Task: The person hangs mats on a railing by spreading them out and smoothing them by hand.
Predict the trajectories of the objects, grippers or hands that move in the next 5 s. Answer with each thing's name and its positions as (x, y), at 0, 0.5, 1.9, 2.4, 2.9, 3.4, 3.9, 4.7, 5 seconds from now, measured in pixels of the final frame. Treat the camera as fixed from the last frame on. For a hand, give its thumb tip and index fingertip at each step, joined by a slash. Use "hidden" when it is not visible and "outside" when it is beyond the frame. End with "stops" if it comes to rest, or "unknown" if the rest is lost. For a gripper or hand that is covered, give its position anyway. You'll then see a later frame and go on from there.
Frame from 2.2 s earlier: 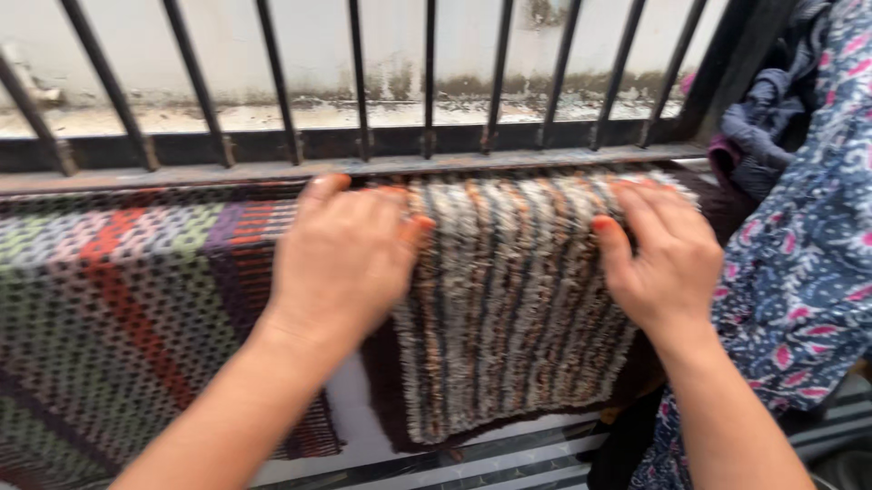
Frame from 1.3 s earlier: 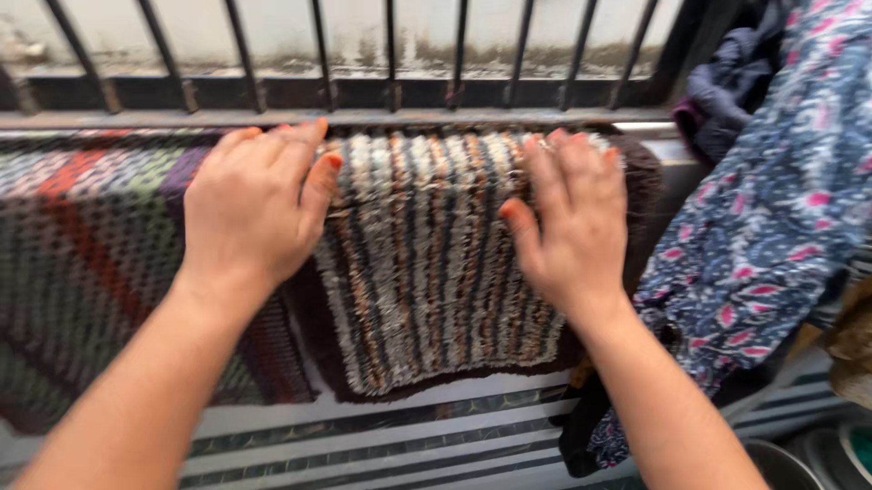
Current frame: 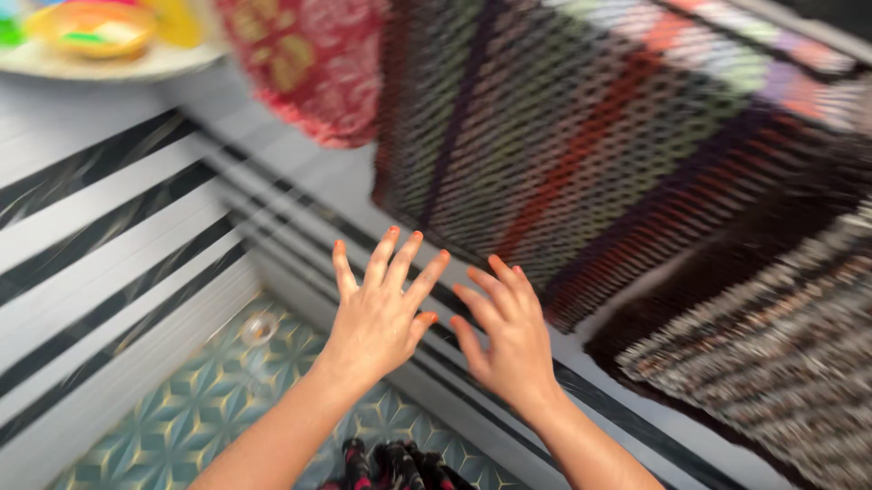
left hand: (432, 320)/(443, 257) (338, 400)/(347, 366) outside outside outside outside outside outside outside
right hand: (452, 328)/(456, 288) (347, 392)/(336, 368) outside outside outside outside outside outside outside

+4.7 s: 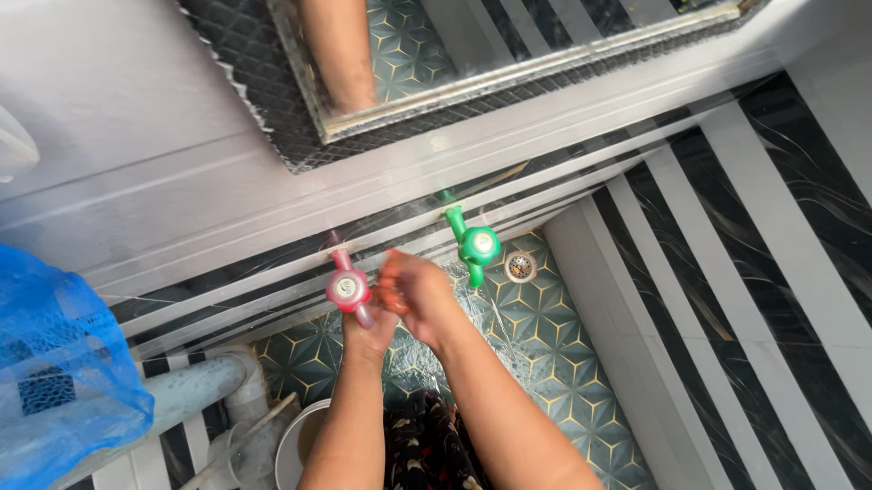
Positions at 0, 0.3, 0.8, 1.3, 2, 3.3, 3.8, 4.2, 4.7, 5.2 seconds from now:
left hand: (352, 277)/(369, 277) (337, 274)/(349, 261) (389, 299)/(397, 309) (501, 363)/(454, 329) outside outside outside outside unknown
right hand: (392, 264)/(388, 271) (337, 300)/(330, 275) (426, 269)/(420, 288) (426, 335)/(436, 342) outside outside outside outside unknown

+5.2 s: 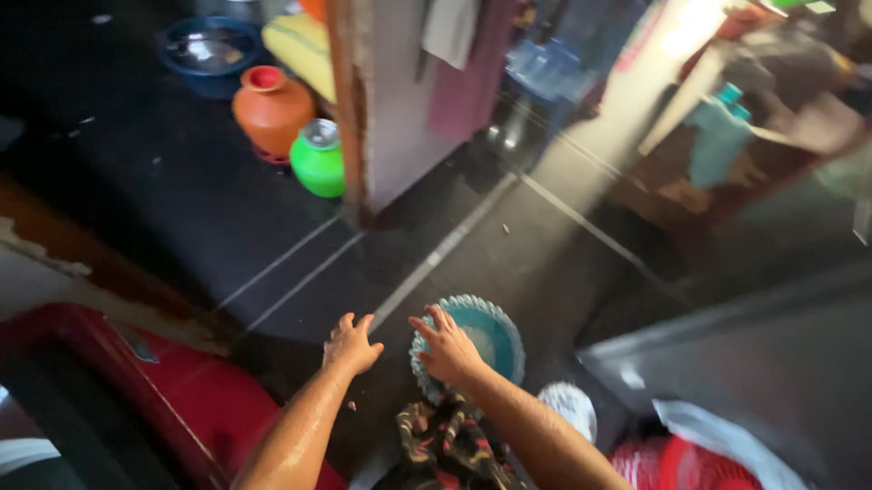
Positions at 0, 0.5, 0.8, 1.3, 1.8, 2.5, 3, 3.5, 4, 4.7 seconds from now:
left hand: (380, 345)/(367, 311) (300, 276)/(275, 260) (238, 217)/(212, 206) (139, 153)/(118, 155) outside outside outside outside outside outside
right hand: (420, 358)/(410, 319) (336, 238)/(312, 215) (270, 176)/(247, 155) (156, 105)/(139, 99) outside outside outside outside outside outside

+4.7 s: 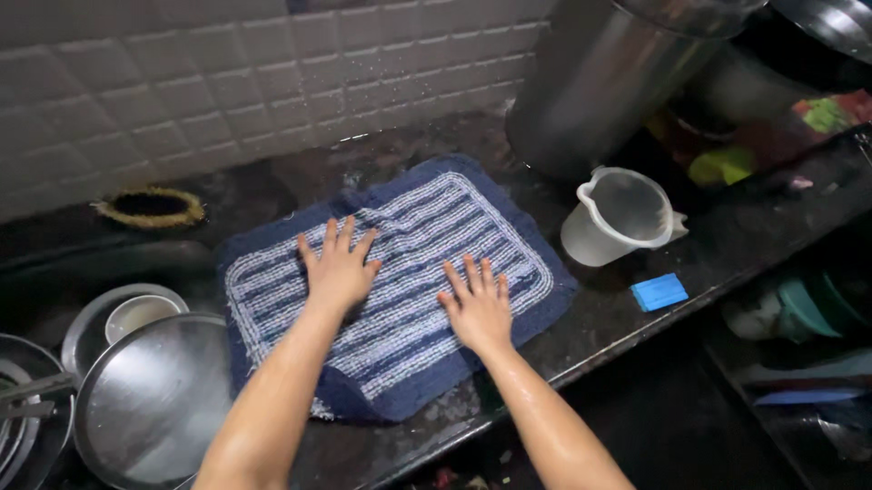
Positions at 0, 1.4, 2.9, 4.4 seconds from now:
blue and white striped mat: (392, 286) (363, 294) (339, 288) (321, 326)
left hand: (379, 274)/(370, 240) (498, 205)/(487, 215) (438, 196)/(411, 203) (373, 238)/(349, 240)
right hand: (440, 296)/(448, 264) (539, 276)/(548, 267) (471, 328)/(471, 308) (431, 370)/(401, 350)

